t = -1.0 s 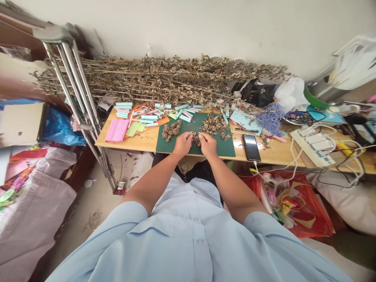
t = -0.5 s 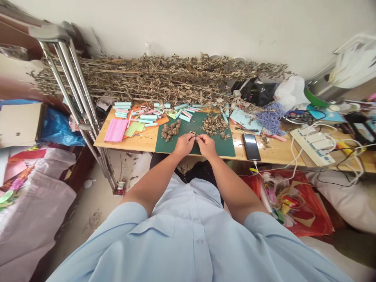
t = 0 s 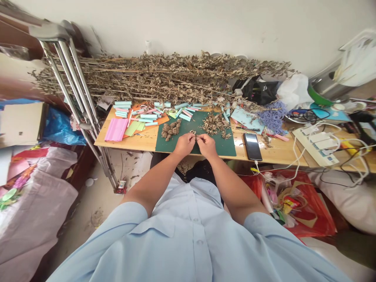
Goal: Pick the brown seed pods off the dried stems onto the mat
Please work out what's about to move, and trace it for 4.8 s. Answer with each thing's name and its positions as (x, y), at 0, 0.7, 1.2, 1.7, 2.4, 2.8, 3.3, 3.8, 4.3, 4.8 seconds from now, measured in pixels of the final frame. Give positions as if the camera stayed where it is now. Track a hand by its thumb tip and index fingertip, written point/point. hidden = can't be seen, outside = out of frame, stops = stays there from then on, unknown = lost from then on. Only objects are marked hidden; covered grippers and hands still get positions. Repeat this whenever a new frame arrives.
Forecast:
right hand: (198, 138)/(197, 140) (199, 136)/(199, 133) (198, 137)/(197, 138) (203, 133)/(202, 137) (201, 134)/(200, 137) (199, 136)/(201, 133) (201, 137)/(203, 131) (203, 135)/(206, 129) (201, 134)/(203, 131) (203, 134)/(206, 130)

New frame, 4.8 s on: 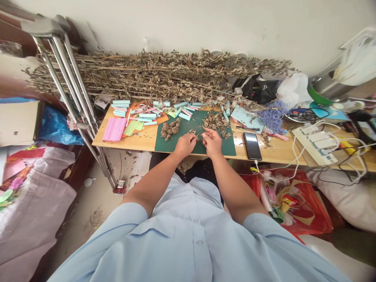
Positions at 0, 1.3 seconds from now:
small dried brown sprig: (200, 137) (199, 156)
right hand: (203, 134)/(205, 129) (199, 157)/(197, 154)

